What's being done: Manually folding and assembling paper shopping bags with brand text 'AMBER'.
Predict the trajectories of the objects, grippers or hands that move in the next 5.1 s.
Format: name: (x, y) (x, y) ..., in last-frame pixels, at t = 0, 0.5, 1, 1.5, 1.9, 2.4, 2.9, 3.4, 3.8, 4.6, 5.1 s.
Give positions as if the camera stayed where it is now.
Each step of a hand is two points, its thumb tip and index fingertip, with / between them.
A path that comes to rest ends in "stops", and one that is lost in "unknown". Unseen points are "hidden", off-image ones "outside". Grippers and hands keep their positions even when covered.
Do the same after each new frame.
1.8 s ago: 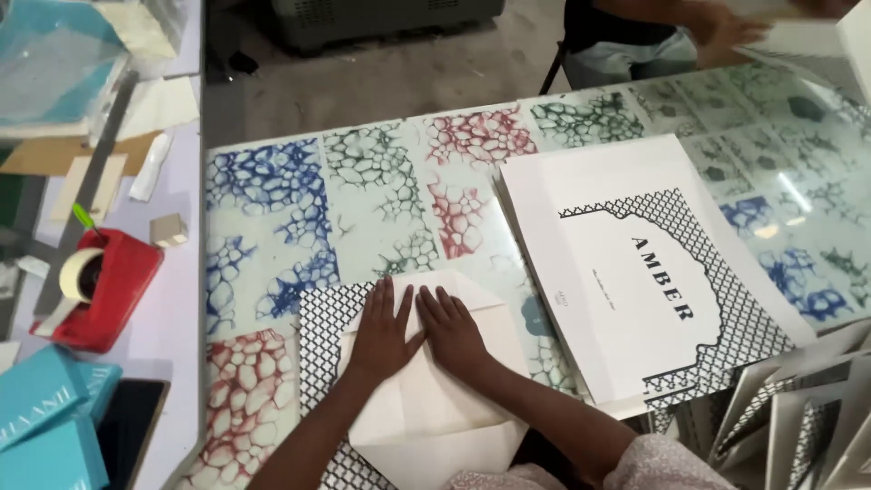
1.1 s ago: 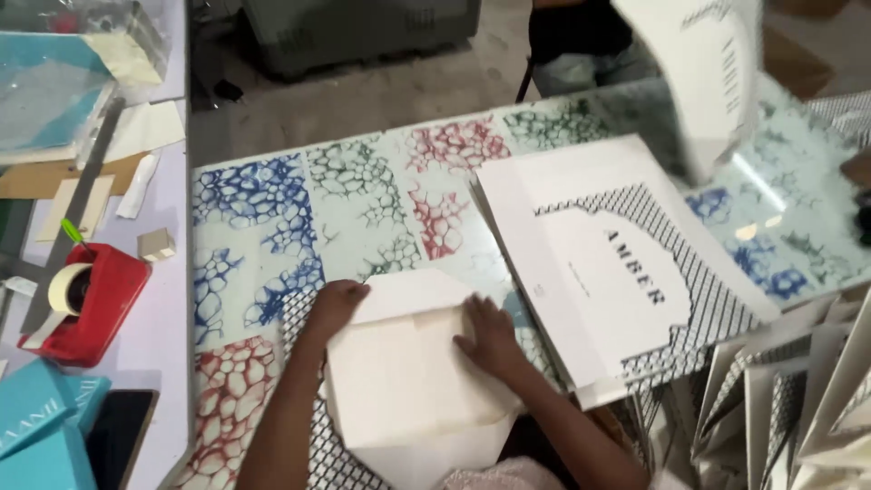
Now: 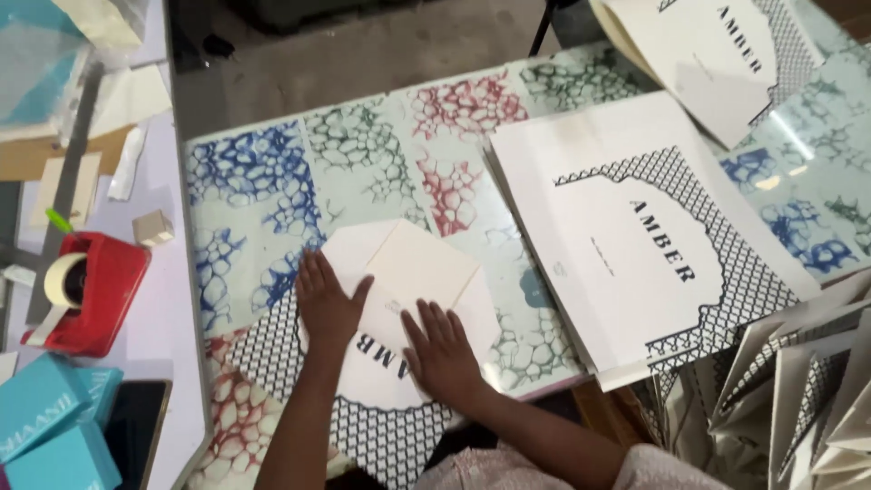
white AMBER paper bag with black lattice print: (374, 347) (376, 347) (373, 347) (374, 343) (372, 351) (361, 357) (358, 369) (342, 378) (340, 372) (354, 374) (369, 372)
left hand: (370, 278)/(317, 256) (369, 278)/(316, 280) (390, 287)/(363, 266) (375, 263)/(337, 236) (377, 268)/(341, 241) (378, 270)/(345, 242) (379, 285)/(365, 255) (359, 285)/(352, 254) (385, 291)/(356, 265) (370, 296)/(349, 274) (376, 295)/(317, 291)
right hand: (415, 351)/(410, 314) (407, 353)/(410, 315) (405, 356)/(408, 316) (398, 369)/(408, 324) (408, 358)/(409, 331) (410, 354)/(420, 326) (468, 350)/(469, 322) (399, 379)/(389, 333) (407, 226)/(397, 235) (401, 366)/(391, 319) (433, 383)/(428, 353)

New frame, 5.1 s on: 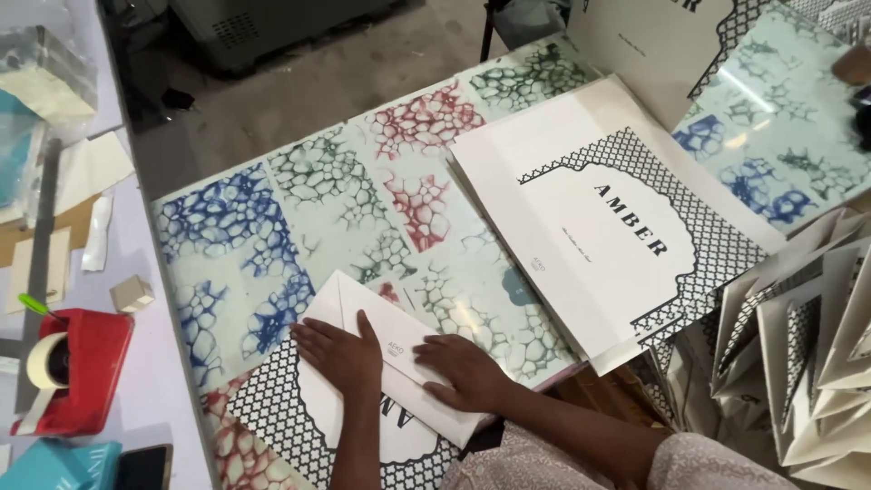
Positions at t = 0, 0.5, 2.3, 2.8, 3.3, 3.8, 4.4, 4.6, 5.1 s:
white AMBER paper bag with black lattice print: (361, 388) (353, 377) hidden outside stops
white AMBER paper bag with black lattice print: (610, 220) (610, 220) (610, 220) (610, 220) (619, 202) (648, 191) (658, 209) (660, 199) (484, 231)
left hand: (361, 313)/(303, 319) (359, 317)/(305, 322) (543, 428)/(546, 427) (536, 420)/(540, 416) (524, 421)/(528, 410) (552, 421)/(554, 414) (540, 424)/(544, 414) (540, 422)/(545, 411) (552, 452)/(550, 449)

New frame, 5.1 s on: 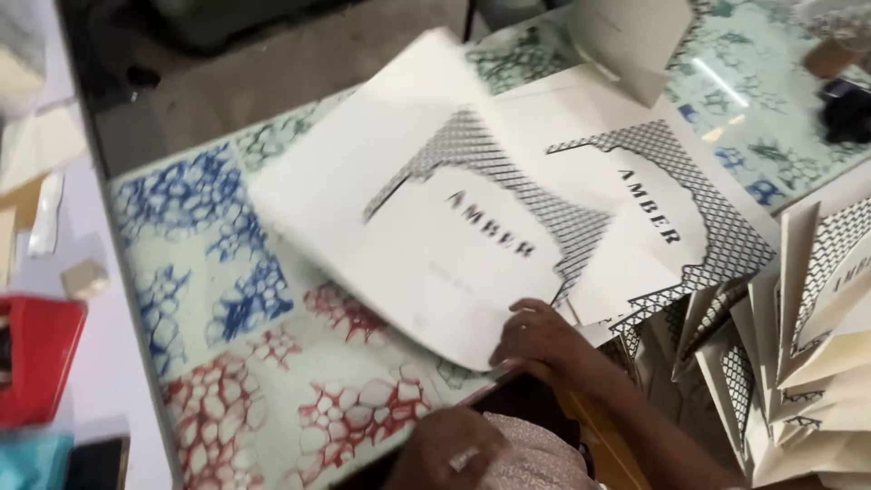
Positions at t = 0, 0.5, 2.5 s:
white AMBER paper bag with black lattice print: (442, 218) (397, 333) (159, 321)
left hand: (491, 444)/(490, 441) (300, 247)/(273, 235) unknown
right hand: (498, 348)/(495, 349) (567, 330)/(556, 327) (395, 324)/(403, 313)

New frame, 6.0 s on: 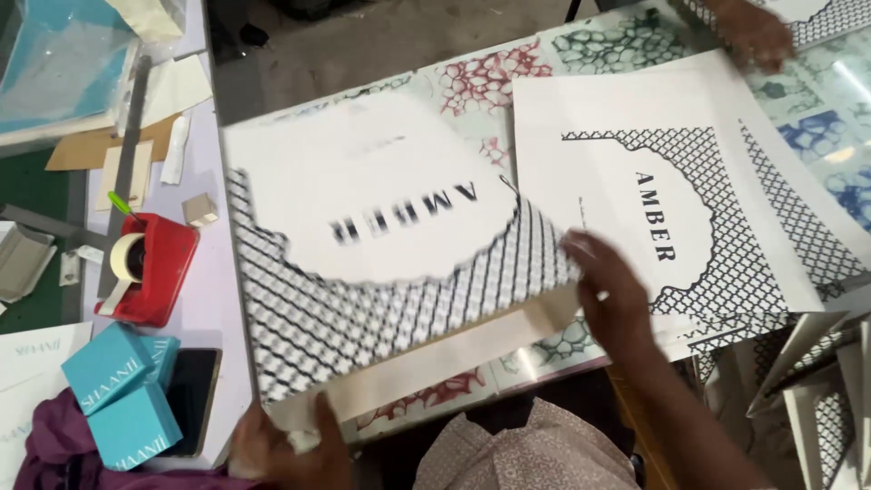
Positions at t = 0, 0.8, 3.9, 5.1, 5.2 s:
right hand: (587, 265)/(571, 241) (556, 323)/(531, 284) unknown

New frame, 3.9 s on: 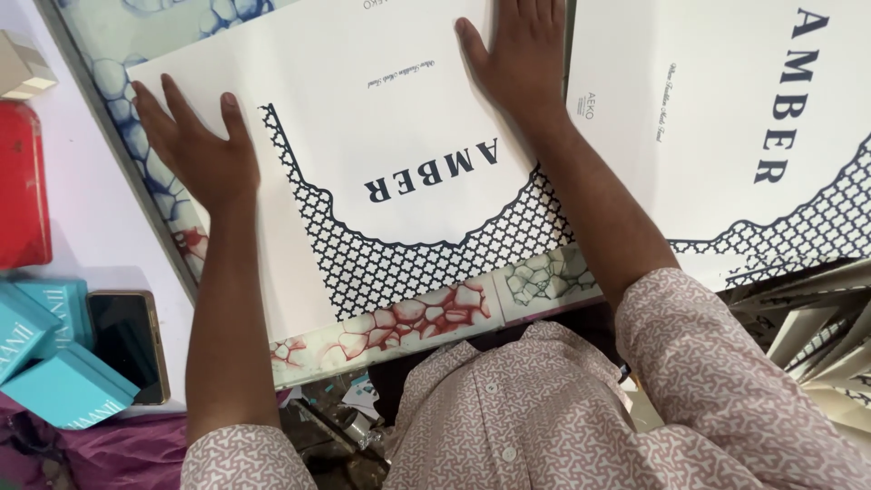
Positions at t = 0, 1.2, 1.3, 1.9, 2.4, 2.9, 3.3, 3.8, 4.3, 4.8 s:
white AMBER paper bag with black lattice print: (374, 157) (375, 149) (373, 149) (370, 134) (365, 152) (373, 182) (380, 193) (387, 186) (404, 195) (400, 192)
left hand: (228, 94)/(163, 76) (230, 104)/(166, 86) (226, 103)/(167, 86) (234, 109)/(185, 88) (266, 243)/(218, 219) (205, 287)/(233, 251) (267, 274)/(279, 262) (367, 208)/(335, 158) (326, 108)/(261, 67) (305, 103)/(255, 72)

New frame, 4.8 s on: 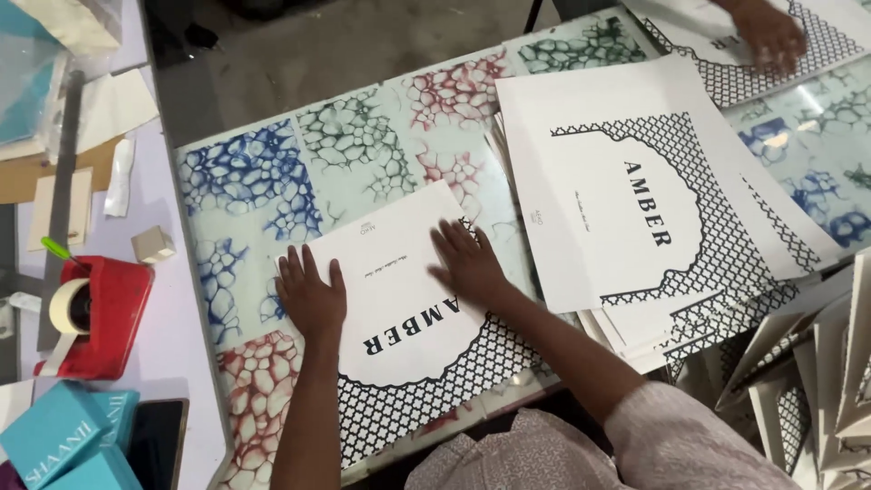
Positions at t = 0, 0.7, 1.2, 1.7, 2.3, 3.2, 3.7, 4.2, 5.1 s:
white AMBER paper bag with black lattice print: (401, 320) (399, 323) (399, 295) (415, 335) (426, 333) (409, 339) (364, 328) (362, 337) (343, 341)
left hand: (335, 265)/(304, 249) (448, 397)/(421, 354) (338, 387)/(318, 367) (306, 403)/(292, 385) (483, 440)/(477, 402) (435, 350)/(409, 290) (472, 375)/(421, 340) (477, 370)/(417, 333) (388, 328)/(372, 295)
right hand: (433, 272)/(438, 232) (471, 341)/(477, 299) (517, 301)/(523, 280) (557, 302)/(563, 272) (546, 279)/(521, 284) (426, 374)/(413, 303) (399, 376)/(389, 327) (468, 357)/(471, 340) (462, 410)/(457, 382)

